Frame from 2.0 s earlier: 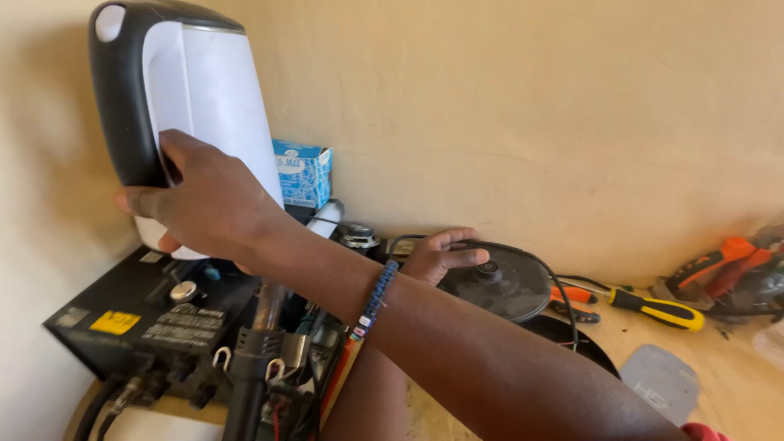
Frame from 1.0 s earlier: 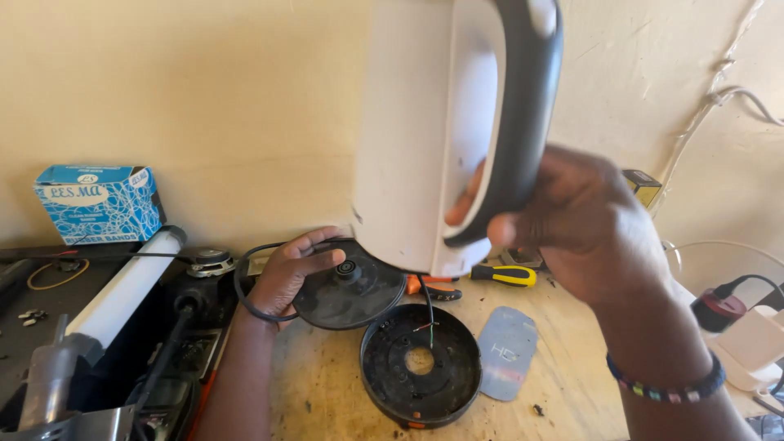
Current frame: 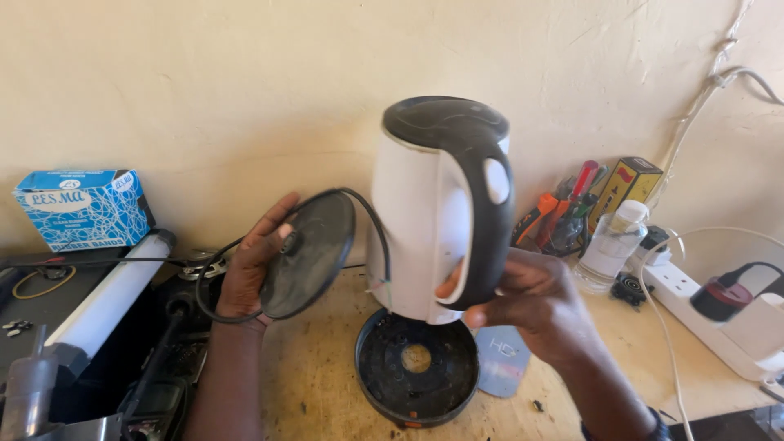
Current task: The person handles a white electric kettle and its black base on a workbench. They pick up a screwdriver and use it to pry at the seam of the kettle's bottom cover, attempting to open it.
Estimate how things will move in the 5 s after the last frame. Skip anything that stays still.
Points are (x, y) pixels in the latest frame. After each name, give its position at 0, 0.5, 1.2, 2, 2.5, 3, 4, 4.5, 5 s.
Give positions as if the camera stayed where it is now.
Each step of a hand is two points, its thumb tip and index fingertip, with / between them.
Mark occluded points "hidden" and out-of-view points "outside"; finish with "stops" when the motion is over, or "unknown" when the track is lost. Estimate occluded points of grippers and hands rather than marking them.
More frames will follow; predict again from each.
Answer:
white electric kettle: (439, 211) (324, 244) (329, 248) (322, 248) (323, 246) (328, 242) (334, 245) (369, 242) (373, 244)
black base plate with cord: (306, 255) (232, 227) (228, 226) (221, 226) (219, 226) (225, 221) (232, 228) (270, 233) (284, 234)
black round base shell: (416, 365) (416, 365) (416, 365) (416, 365) (416, 365) (416, 365) (444, 328) (492, 317) (491, 316)
orange-handled pliers: hidden hidden (453, 190) (517, 173) (524, 187) (514, 208) (545, 197) stops
left hand: (286, 231)/(295, 197) (237, 218)/(251, 191) (266, 246)/(279, 223) (235, 250)/(251, 229) (241, 245)/(255, 227) (230, 250)/(246, 233) (231, 220)/(247, 205) (269, 224)/(273, 184) (269, 216)/(265, 186)
right hand: (463, 319)/(452, 286) (392, 300)/(375, 277) (447, 217)/(453, 176) (495, 170)/(534, 172) (527, 161)/(559, 150) (522, 172)/(540, 154) (444, 274)/(423, 282) (482, 265)/(464, 263) (469, 291)/(433, 233)

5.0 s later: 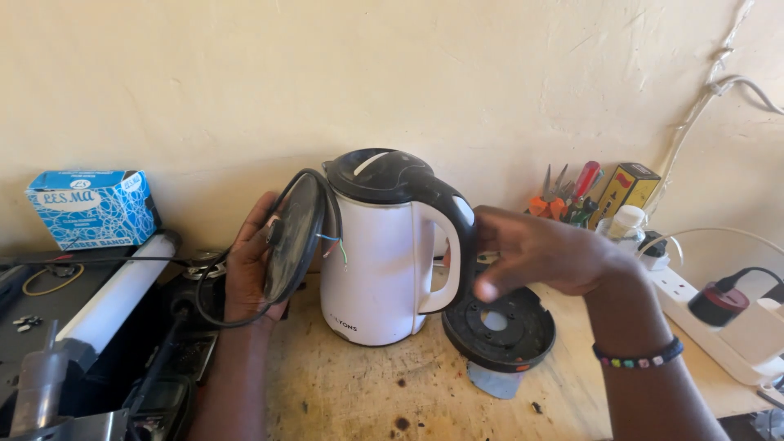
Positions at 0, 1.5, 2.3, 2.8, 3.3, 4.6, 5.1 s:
white electric kettle: (382, 251) (452, 240) (431, 237) stops
black base plate with cord: (294, 239) (353, 327) (333, 344) (335, 343) (327, 337) (330, 351) (306, 350)
black round base shell: (497, 325) (497, 325) (562, 335) (566, 346) (414, 403) outside outside
left hand: (280, 222)/(276, 192) (346, 278)/(349, 265) (343, 302)/(357, 278) (342, 301)/(356, 275) (344, 296)/(357, 277) (337, 295)/(344, 262) (311, 280)/(333, 250)
right hand: (476, 300)/(441, 241) (522, 224)/(509, 194) (566, 283)/(564, 289) (567, 296)/(547, 290) (457, 339)/(476, 351) (234, 225)/(237, 233) (317, 316)/(348, 302)

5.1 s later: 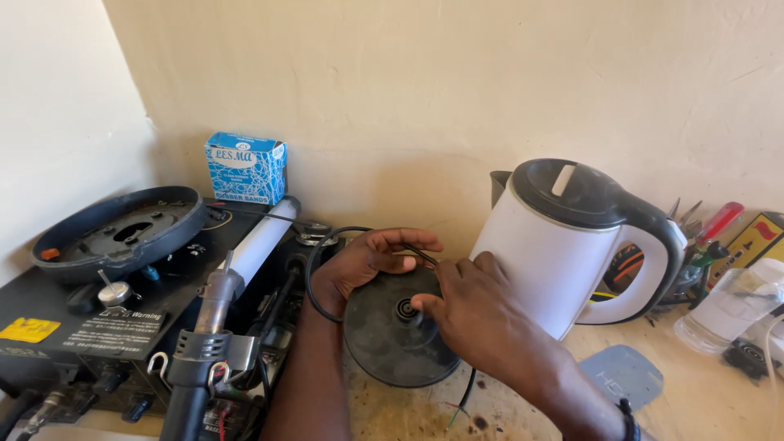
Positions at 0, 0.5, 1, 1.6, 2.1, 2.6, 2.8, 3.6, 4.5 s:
black base plate with cord: (398, 327) (393, 262) (145, 187) (162, 203) (173, 200) (115, 222) (114, 221) (94, 226) (132, 224)
left hand: (413, 264)/(434, 241) (397, 227)/(402, 222) (415, 237)/(425, 215) (423, 252)/(432, 221) (432, 248)/(448, 223) (433, 250)/(449, 227) (433, 248)/(448, 226) (431, 251)/(445, 226) (441, 230)/(449, 230)
right hand: (416, 298)/(443, 292) (443, 238)/(437, 219) (205, 153)/(222, 147) (252, 159)/(218, 151) (269, 214)/(181, 159) (176, 208)/(144, 161) (175, 210)/(148, 174) (178, 216)/(170, 169) (590, 124)/(553, 148)

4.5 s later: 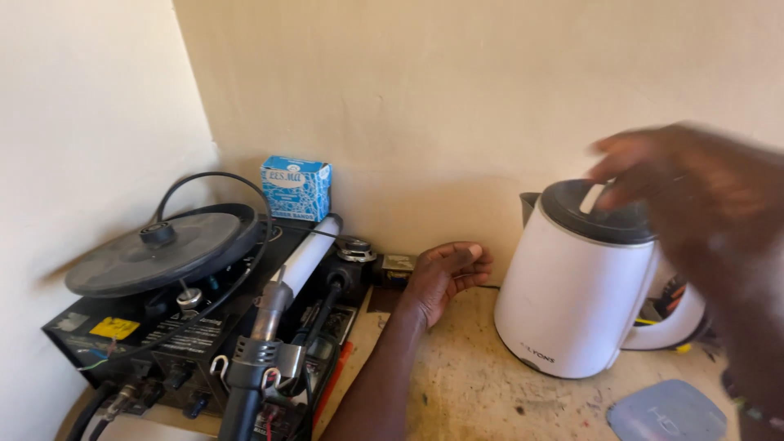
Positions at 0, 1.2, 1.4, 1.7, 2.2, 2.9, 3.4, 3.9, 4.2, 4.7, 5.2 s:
white electric kettle: (583, 282) (509, 279) (506, 271) (509, 274) (515, 276) stops
left hand: (478, 251)/(485, 251) (453, 223)/(466, 228) (455, 214)/(469, 209) (460, 217)/(478, 225) (457, 213)/(481, 235) (456, 223)/(485, 234) (456, 222)/(483, 228) (457, 223)/(485, 232) (457, 222)/(485, 233) (459, 223)/(484, 238) (459, 223)/(480, 226)
right hand: (636, 151)/(596, 174) (616, 218)/(575, 234) (617, 225)/(567, 240) (646, 235)/(574, 242) (647, 220)/(573, 260) (649, 228)/(581, 265) (617, 218)/(594, 245) (647, 220)/(592, 224) (640, 251)/(593, 225) (612, 208)/(596, 232) (637, 237)/(593, 223)

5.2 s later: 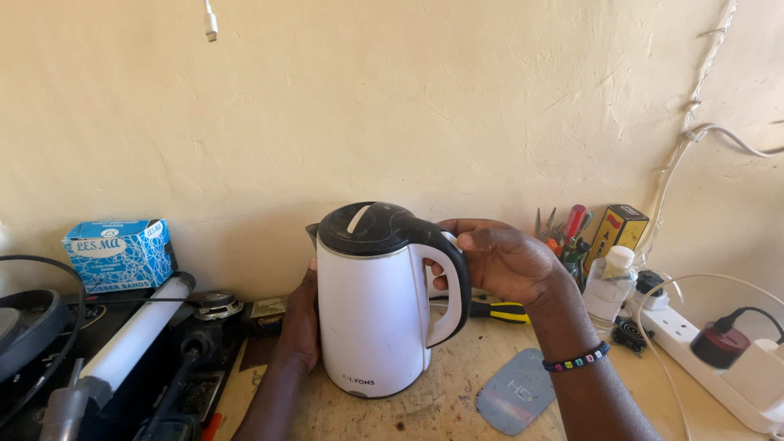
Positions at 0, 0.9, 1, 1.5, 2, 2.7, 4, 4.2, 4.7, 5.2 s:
white electric kettle: (376, 300) (376, 302) (376, 300) (375, 301) (378, 302) (375, 301) (375, 302) (373, 303) (423, 308) (372, 335)
left hand: (314, 259)/(344, 255) (315, 260)/(347, 264) (316, 259)/(347, 263) (316, 259)/(351, 262) (318, 250)/(350, 265) (317, 250)/(350, 264) (306, 238)/(349, 232) (307, 244)/(347, 231) (289, 243)/(327, 236) (327, 281)/(340, 280)
right hand: (462, 244)/(432, 235) (447, 208)/(428, 243) (444, 210)/(431, 244) (407, 260)/(401, 229) (477, 231)/(469, 231) (463, 239)/(439, 236) (373, 279)/(373, 243) (399, 282)/(393, 225) (405, 282)/(410, 228) (285, 383)/(288, 374)

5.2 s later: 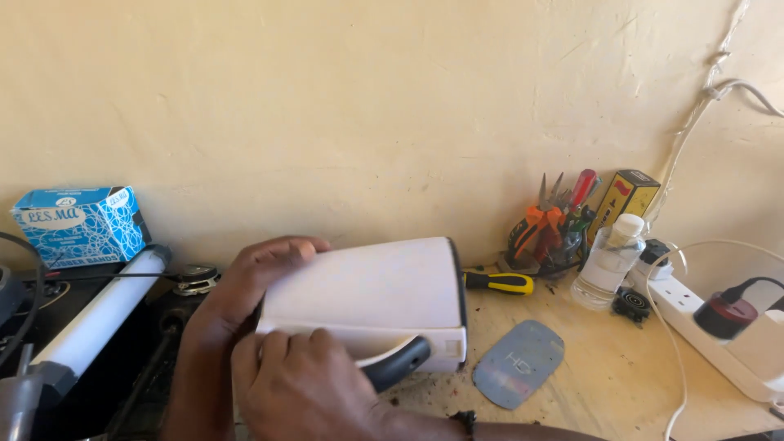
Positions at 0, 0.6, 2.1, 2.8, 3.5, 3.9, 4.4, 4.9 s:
white electric kettle: (361, 312) (349, 313) (344, 329) (333, 330) (297, 331) (307, 333) stops
yellow and black screwdriver: (492, 282) (492, 282) (492, 282) (470, 284) (489, 274) (485, 288) (501, 255) (486, 257)
left hand: (312, 254)/(327, 252) (305, 259)/(313, 250) (279, 259)/(290, 260) (360, 253)/(353, 265) (359, 214)/(339, 237) (395, 252)/(374, 273) (389, 244)/(375, 262) (392, 244)/(379, 261)
right hand: (265, 364)/(268, 354) (462, 271)/(440, 236) (445, 286)/(420, 253) (454, 267)/(444, 254) (477, 268)/(457, 259) (478, 296)/(455, 280) (521, 265)/(511, 240) (506, 262)/(496, 242)

